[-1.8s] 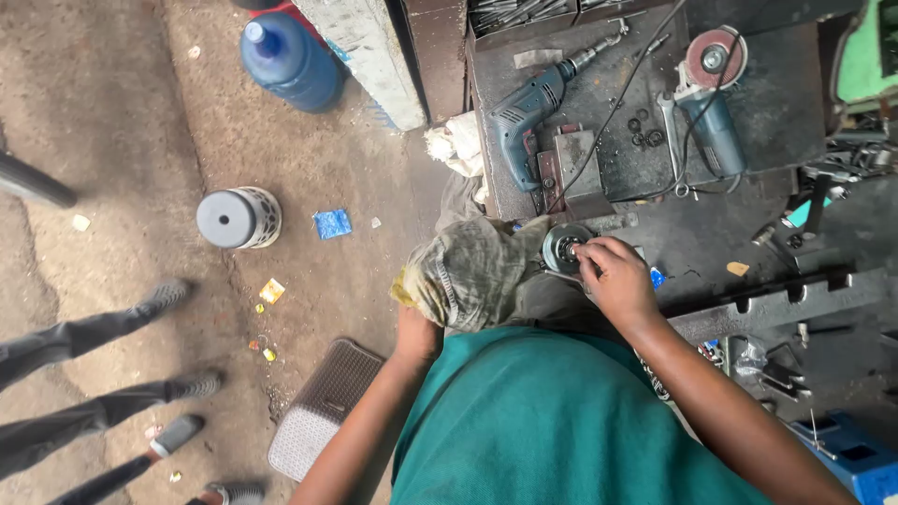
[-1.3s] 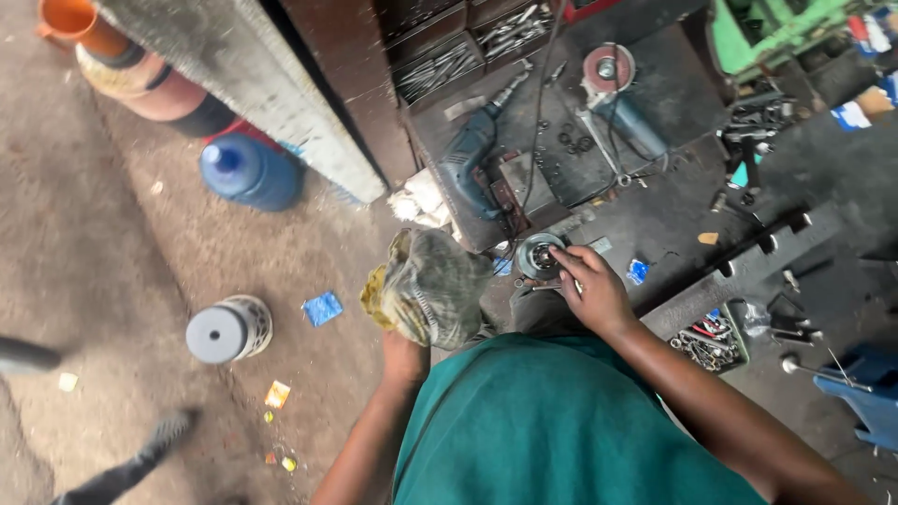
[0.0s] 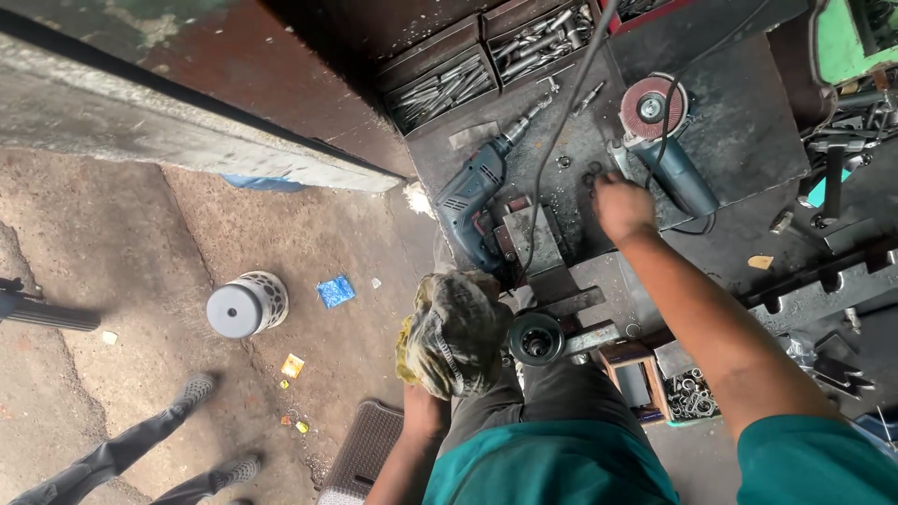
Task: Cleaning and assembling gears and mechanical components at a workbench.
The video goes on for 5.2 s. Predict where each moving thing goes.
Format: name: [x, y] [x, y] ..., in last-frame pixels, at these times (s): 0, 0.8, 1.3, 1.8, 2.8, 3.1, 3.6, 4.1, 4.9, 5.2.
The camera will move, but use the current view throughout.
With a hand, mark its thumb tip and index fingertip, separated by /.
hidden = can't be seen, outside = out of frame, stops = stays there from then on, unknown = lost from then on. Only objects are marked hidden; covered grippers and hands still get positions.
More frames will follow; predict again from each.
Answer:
dirty yellow rag: [452, 334] [442, 222] stops
left hand: [446, 374]/[441, 340] [770, 226]/[738, 231] [736, 151]/[727, 152] [793, 145]/[784, 134] [470, 402]/[484, 410] [490, 413]/[504, 420] [501, 424]/[515, 430] [510, 402]/[521, 410] [522, 400]/[521, 409] [521, 399]/[518, 408]
right hand: [601, 201]/[602, 193] [735, 165]/[747, 154] [783, 173]/[782, 166] [754, 194]/[756, 180] [515, 477]/[512, 466] [533, 493]/[530, 480] [541, 476]/[538, 463] [515, 458]/[516, 445] [515, 407]/[519, 398] [516, 406]/[520, 401]

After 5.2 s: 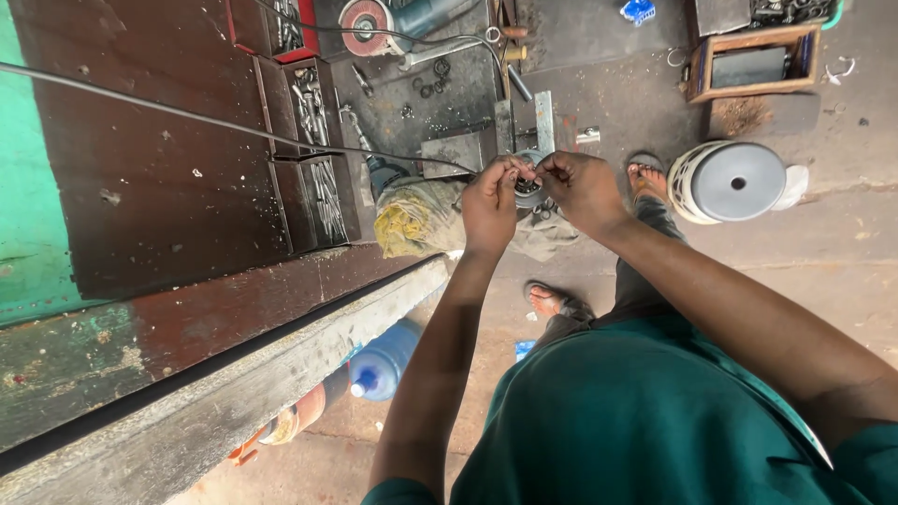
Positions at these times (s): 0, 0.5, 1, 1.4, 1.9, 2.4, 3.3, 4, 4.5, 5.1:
dirty yellow rag: [418, 217] [418, 217] [418, 217] [418, 217] [418, 217] [418, 217] [455, 193] [514, 236] [494, 260] [490, 274]
small dark metal ring gear: hidden hidden hidden hidden hidden hidden [409, 28] [422, 25] [467, 2] [421, 41]
left hand: [513, 169]/[523, 173] [513, 168]/[524, 171] [513, 167]/[521, 169] [513, 166]/[521, 168] [518, 168]/[525, 170] [364, 188]/[367, 184] [366, 158]/[355, 149] [441, 234]/[457, 206] [420, 265]/[432, 242] [454, 290]/[439, 277]
right hand: [542, 175]/[540, 171] [540, 183]/[533, 172] [540, 189]/[533, 177] [541, 189]/[534, 177] [545, 197]/[541, 181] [539, 86]/[529, 82] [413, 34]/[399, 21] [427, 35]/[412, 17] [468, 21]/[461, 4] [421, 57]/[417, 43]

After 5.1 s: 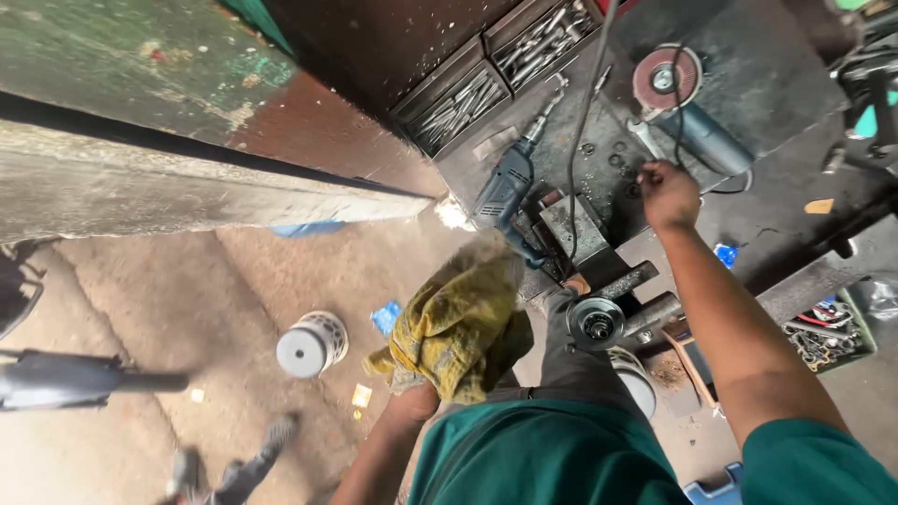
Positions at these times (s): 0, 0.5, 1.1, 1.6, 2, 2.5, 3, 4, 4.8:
dirty yellow rag: [456, 323] [466, 328] [452, 401] [528, 486] outside outside outside outside outside
left hand: [455, 354]/[454, 325] [466, 335]/[474, 314] [474, 397]/[502, 378] [581, 464]/[615, 446] outside outside outside outside outside
right hand: [630, 182]/[642, 172] [634, 167]/[638, 169] [481, 466]/[483, 443] outside outside outside outside outside outside

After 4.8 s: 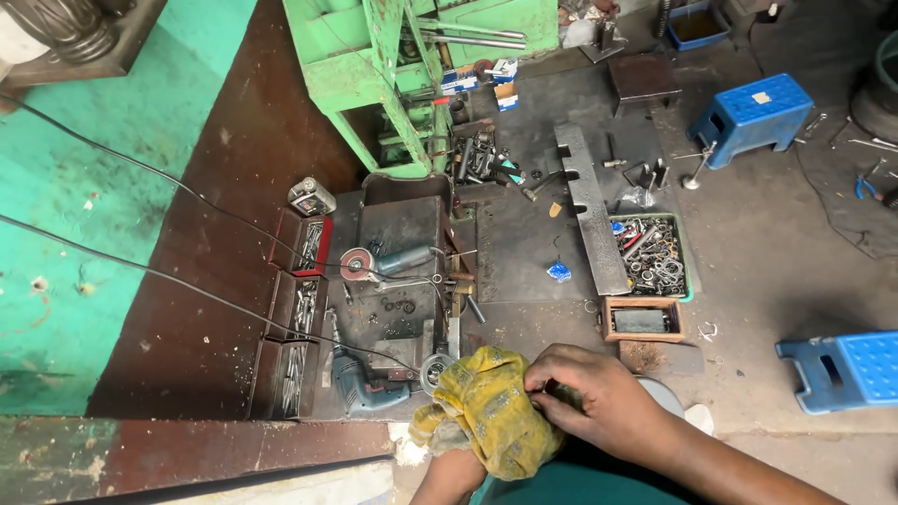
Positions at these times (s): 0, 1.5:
dirty yellow rag: [491, 411] [483, 452]
left hand: [510, 416]/[507, 383] [511, 440]/[505, 408]
right hand: [537, 403]/[533, 385] [530, 426]/[521, 428]

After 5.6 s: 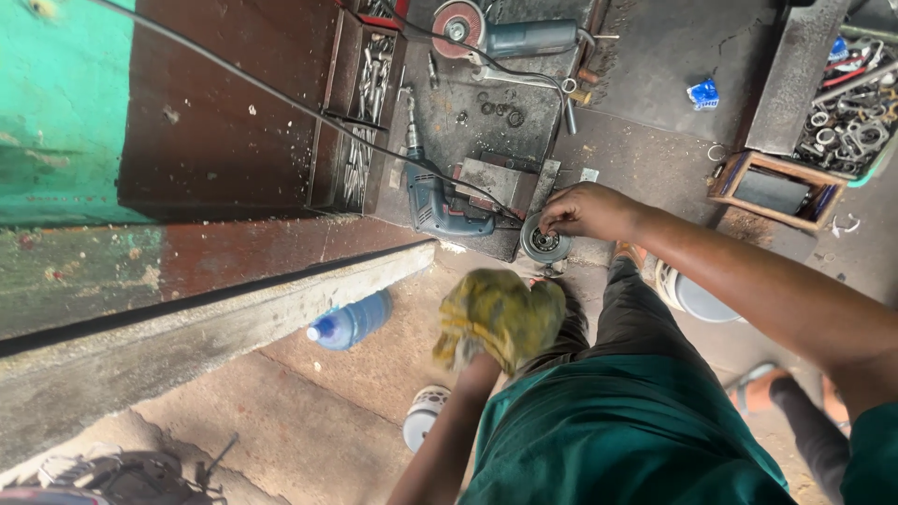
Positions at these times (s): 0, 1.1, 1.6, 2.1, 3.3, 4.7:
right hand: [552, 234]/[543, 227] [556, 230]/[547, 228] [570, 227]/[557, 220] [560, 216]/[560, 213] [565, 222]/[553, 217] [561, 224]/[553, 217]

